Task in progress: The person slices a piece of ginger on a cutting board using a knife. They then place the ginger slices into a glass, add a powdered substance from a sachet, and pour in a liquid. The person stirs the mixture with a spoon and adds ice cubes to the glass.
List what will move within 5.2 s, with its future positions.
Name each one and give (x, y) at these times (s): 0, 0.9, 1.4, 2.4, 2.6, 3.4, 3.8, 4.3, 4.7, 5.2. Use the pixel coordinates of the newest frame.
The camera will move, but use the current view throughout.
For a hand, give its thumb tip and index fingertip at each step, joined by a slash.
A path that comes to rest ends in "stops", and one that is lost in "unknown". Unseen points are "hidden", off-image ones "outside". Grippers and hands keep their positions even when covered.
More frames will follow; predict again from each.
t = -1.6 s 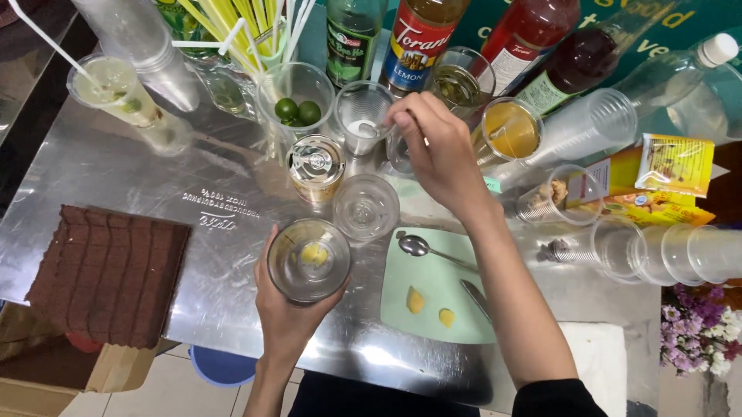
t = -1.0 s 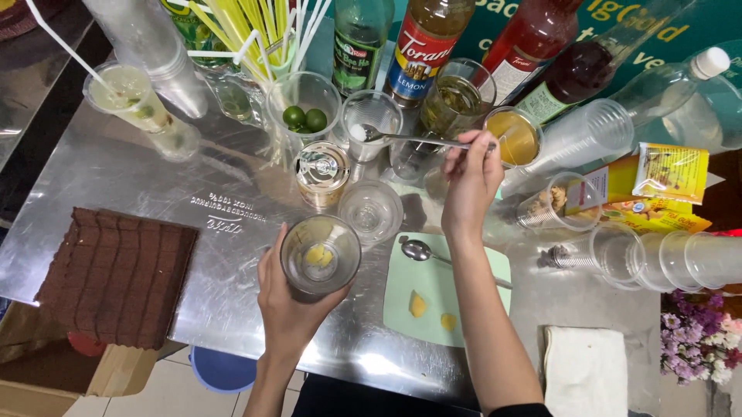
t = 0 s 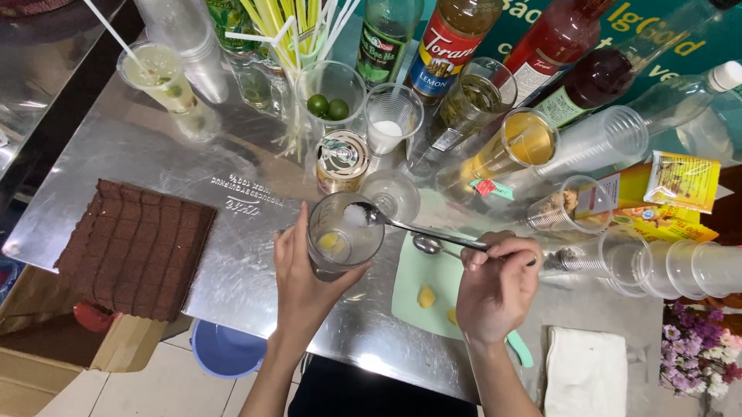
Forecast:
clear drinking glass with ginger: (343, 233) (342, 236) (338, 240) (360, 254) stops
long thin metal spoon: (427, 233) (456, 146) (418, 127) stops
yellow powder sachet: hidden hidden hidden (437, 225) (400, 238) (380, 222) (383, 216) (381, 221) (382, 223) (378, 215)
left hand: (368, 269)/(303, 204) (365, 272)/(306, 207) (365, 274)/(309, 215) (368, 317)/(302, 225) (327, 259)/(328, 250) (345, 231)/(341, 225) (350, 224)/(346, 218) (345, 229)/(341, 223) (347, 236)/(347, 228) (344, 226)/(341, 217)
right hand: (520, 250)/(499, 258) (534, 160)/(515, 164) (450, 150)/(442, 149) (464, 218)/(460, 200) (411, 221)/(397, 199) (408, 221)/(410, 205) (406, 213)/(408, 204) (403, 224)/(404, 215) (411, 226)/(413, 215) (405, 219)/(409, 206)

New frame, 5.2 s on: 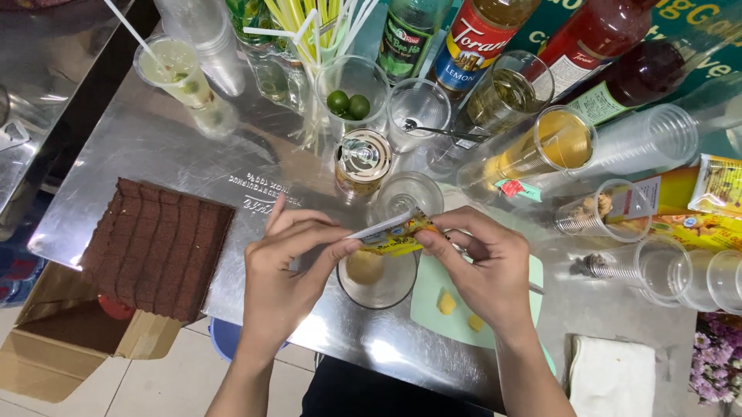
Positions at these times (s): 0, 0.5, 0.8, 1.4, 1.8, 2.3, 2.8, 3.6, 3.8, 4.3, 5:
yellow powder sachet: (394, 234) (390, 237) (408, 234) (419, 222) (482, 223) (481, 291) (533, 226) hidden hidden hidden hidden
left hand: (358, 247)/(355, 237) (354, 249)/(352, 242) (370, 247)/(368, 230) (370, 243)/(365, 210) (361, 263)/(357, 241) (447, 302)/(441, 291) (439, 295)/(428, 240) (358, 317)/(315, 246) (371, 327)/(315, 239) (394, 318)/(333, 235) (415, 303)/(364, 248)
right hand: (424, 238)/(428, 224) (420, 240)/(425, 227) (435, 235)/(436, 224) (444, 230)/(443, 220) (475, 245)/(465, 234) (446, 303)/(463, 289) (526, 248)/(536, 253) (421, 156)/(439, 137) (449, 160)/(453, 141) (584, 184)/(670, 125) (543, 168)/(592, 97)

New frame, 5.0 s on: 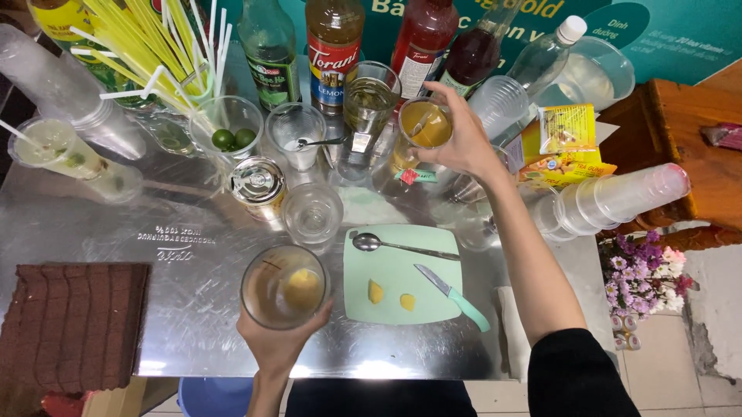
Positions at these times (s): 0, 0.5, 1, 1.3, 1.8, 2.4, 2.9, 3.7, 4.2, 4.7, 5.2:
clear drinking glass with ginger: (286, 286) (356, 272) (374, 250) (380, 246) (381, 254) (380, 256) (377, 259) (300, 325) (310, 318) (348, 310) (339, 296)
glass of amber tea with tea bag: (421, 131) (423, 136) (425, 158) (431, 179) (431, 202) (429, 207) (439, 204) (411, 135) stops
long metal spoon: (406, 248) (406, 248) (406, 248) (406, 248) (406, 248) (406, 248) (406, 248) (406, 248) (406, 248) (405, 252) (461, 249)
left hand: (330, 301)/(268, 266) (385, 308)/(325, 240) (397, 283)/(342, 225) (404, 282)/(348, 223) (402, 282)/(346, 228) (403, 284)/(348, 231) (403, 290)/(342, 232) (335, 341)/(265, 297) (343, 338)/(279, 287) (370, 317)/(316, 273) (360, 318)/(310, 269)
right hand: (410, 154)/(424, 88) (417, 156)/(423, 104) (420, 184)/(423, 120) (431, 214)/(423, 146) (445, 244)/(411, 193) (448, 251)/(404, 203) (434, 244)/(418, 176) (407, 149)/(427, 129) (402, 172)/(425, 120) (465, 268)/(450, 248) (510, 252)/(511, 247)

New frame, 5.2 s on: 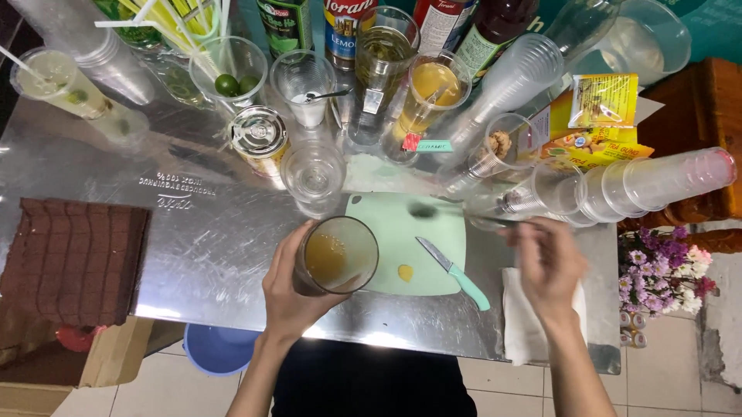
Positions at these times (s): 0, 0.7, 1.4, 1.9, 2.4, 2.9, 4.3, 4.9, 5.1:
clear drinking glass with ginger: (336, 256) (362, 260) (357, 251) (350, 256) (351, 261) (352, 267) (359, 294) (377, 284) (380, 277)
long metal spoon: (470, 217) (370, 254) (367, 270) (366, 269) (361, 282) (367, 279) (383, 246) (367, 242) (367, 251)
left hand: (357, 281)/(309, 225) (359, 293)/(347, 220) (355, 291)/(340, 219) (358, 291)/(339, 221) (354, 295)/(340, 227) (354, 297)/(339, 226) (367, 296)/(344, 215) stops
right hand: (523, 229)/(525, 224) (390, 261)/(372, 259) (393, 277)/(378, 279) (402, 274)/(378, 283) (376, 301)/(368, 295) (380, 329)/(375, 307) (394, 251)/(378, 259) (399, 253)/(382, 259) (401, 259)/(384, 265)

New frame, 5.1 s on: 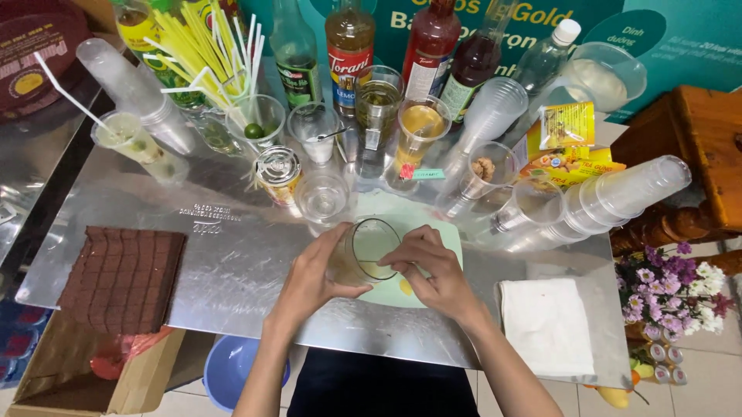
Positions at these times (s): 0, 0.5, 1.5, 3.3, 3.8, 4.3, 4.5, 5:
clear drinking glass with ginger: (366, 251) (378, 243) (393, 188) (348, 130) (348, 130) (348, 130) (348, 130) (324, 257)
long metal spoon: (371, 262) (379, 264) (384, 272) hidden (317, 248) (317, 248) (317, 248) (342, 265)
left hand: (370, 294)/(351, 224) (375, 290)/(360, 220) (378, 274)/(356, 213) unknown
right hand: (395, 259)/(381, 264) (409, 253)/(396, 258) (420, 233)/(411, 229) unknown

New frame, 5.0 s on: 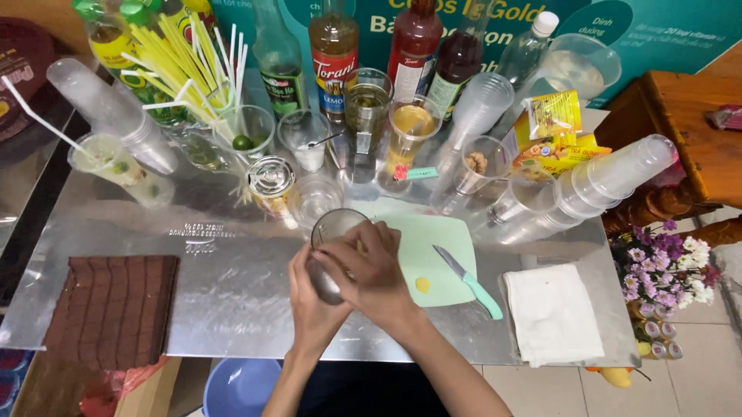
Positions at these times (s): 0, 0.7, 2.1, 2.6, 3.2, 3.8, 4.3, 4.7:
clear drinking glass with ginger: (336, 246) (365, 248) (374, 186) (377, 189) (376, 192) (372, 197) (372, 194) (377, 193)
long metal spoon: (341, 266) (384, 289) (379, 291) (390, 273) (385, 270) (390, 276) (390, 290) (388, 296)
left hand: (360, 291)/(307, 245) (379, 273)/(343, 232) (386, 259)/(351, 202) (386, 258)/(351, 203) (387, 255)/(353, 203) (386, 264)/(352, 205) (383, 267)/(350, 206) (386, 260)/(354, 205)
right hand: (319, 254)/(322, 247) (395, 288)/(387, 273) (403, 228)/(387, 228) (417, 219)/(404, 225) (409, 228)/(398, 226) (407, 229)/(394, 227) (413, 236)/(402, 241) (412, 241)/(398, 242)

